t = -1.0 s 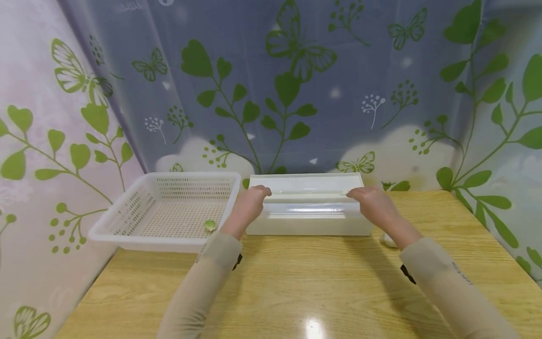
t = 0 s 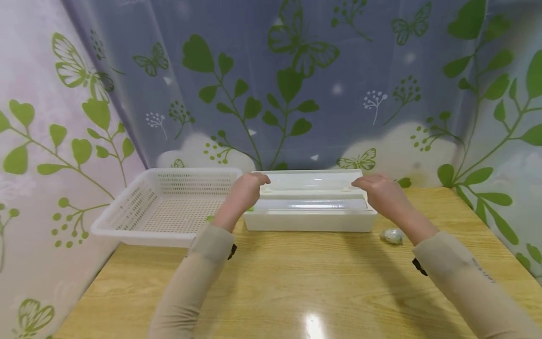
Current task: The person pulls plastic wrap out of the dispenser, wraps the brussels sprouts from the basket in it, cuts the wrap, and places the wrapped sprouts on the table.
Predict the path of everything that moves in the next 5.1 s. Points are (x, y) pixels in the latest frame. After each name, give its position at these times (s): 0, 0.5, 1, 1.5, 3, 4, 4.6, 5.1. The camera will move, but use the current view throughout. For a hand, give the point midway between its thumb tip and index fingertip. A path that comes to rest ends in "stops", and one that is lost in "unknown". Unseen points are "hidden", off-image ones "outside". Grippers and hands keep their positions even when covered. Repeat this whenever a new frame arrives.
clear plastic wrap sheet: (310, 191) (310, 188) (311, 186) (312, 185) (313, 196) (316, 234) (312, 247) (313, 247)
left hand: (262, 184) (261, 181) (260, 176) (261, 171) (252, 196) (267, 263) (257, 275) (259, 276)
right hand: (356, 184) (359, 181) (362, 179) (367, 173) (377, 189) (369, 252) (372, 281) (370, 285)

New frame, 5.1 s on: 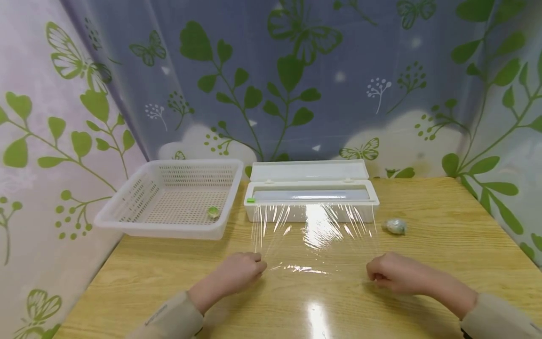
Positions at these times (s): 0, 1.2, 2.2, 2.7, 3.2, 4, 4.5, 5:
left hand: (261, 267) (265, 267) (261, 272) (260, 272) (260, 265) (258, 226) (239, 203) (215, 192)

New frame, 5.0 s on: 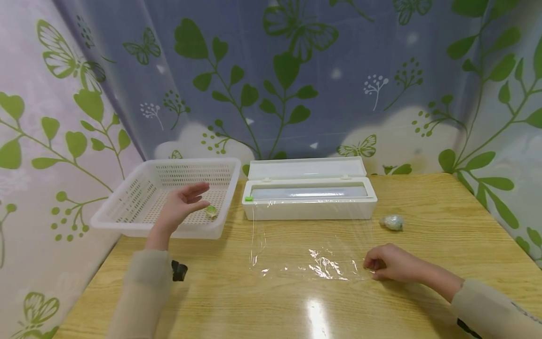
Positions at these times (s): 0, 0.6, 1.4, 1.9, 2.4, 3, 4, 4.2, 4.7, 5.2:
green brussels sprout: (211, 211) (211, 211) (211, 211) (211, 211) (211, 212) (210, 215) (207, 203) (205, 195) (206, 182) (243, 193)
left hand: (213, 192) (209, 185) (213, 195) (215, 204) (216, 207) (215, 211) (212, 201) (210, 194) (210, 181) (244, 192)

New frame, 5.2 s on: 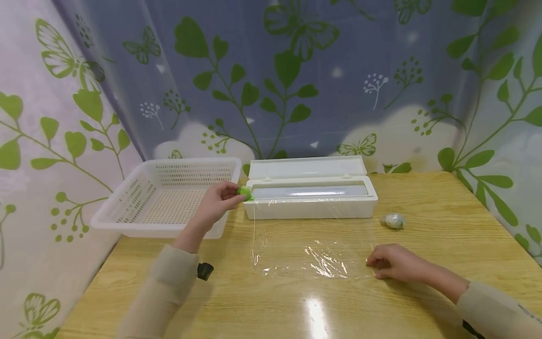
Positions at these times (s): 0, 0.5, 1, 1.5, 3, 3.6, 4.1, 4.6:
green brussels sprout: (245, 192) (274, 214) (297, 235) (311, 254) stops
left hand: (246, 192) (276, 212) (298, 233) (308, 249) (306, 247) (286, 250) (277, 268) (275, 271)
right hand: (366, 266) (366, 266) (365, 266) (365, 266) (368, 271) (369, 268) (367, 253) (360, 234)

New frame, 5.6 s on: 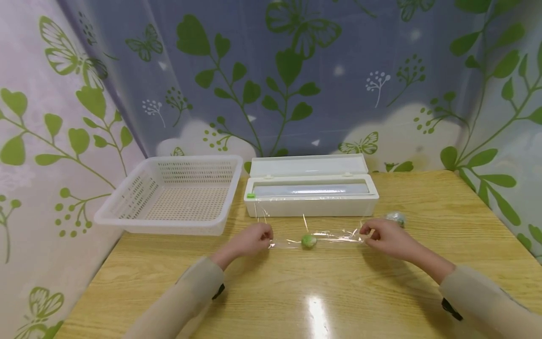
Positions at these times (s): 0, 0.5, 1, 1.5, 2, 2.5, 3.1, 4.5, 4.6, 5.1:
clear plastic wrap sheet: (315, 231) (315, 230) (315, 230) (314, 231) (315, 232) (313, 232) (285, 238) stops
left hand: (270, 238) (271, 234) (271, 238) (269, 235) (269, 228) (262, 203) (258, 191) stops
right hand: (359, 234) (357, 233) (357, 234) (358, 237) (359, 237) (357, 229) (338, 215) (273, 189) (270, 189) (254, 190)

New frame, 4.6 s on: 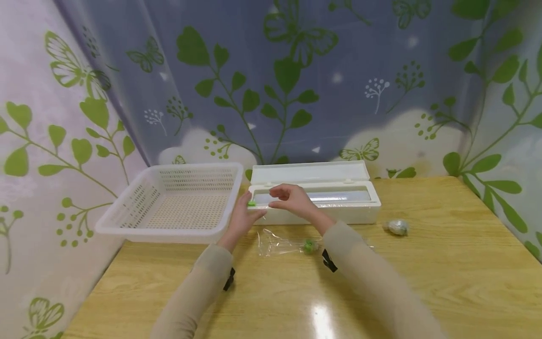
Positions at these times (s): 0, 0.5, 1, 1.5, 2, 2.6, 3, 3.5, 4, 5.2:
small green cutter slider: (252, 203) (252, 203) (251, 204) (251, 203) (252, 204) (256, 204) (256, 203) (258, 203) (258, 203) (272, 203)
right hand: (270, 196) (254, 197) (251, 201) (253, 201) (254, 201) (257, 202) (258, 202) (259, 202) (260, 201) (272, 201)

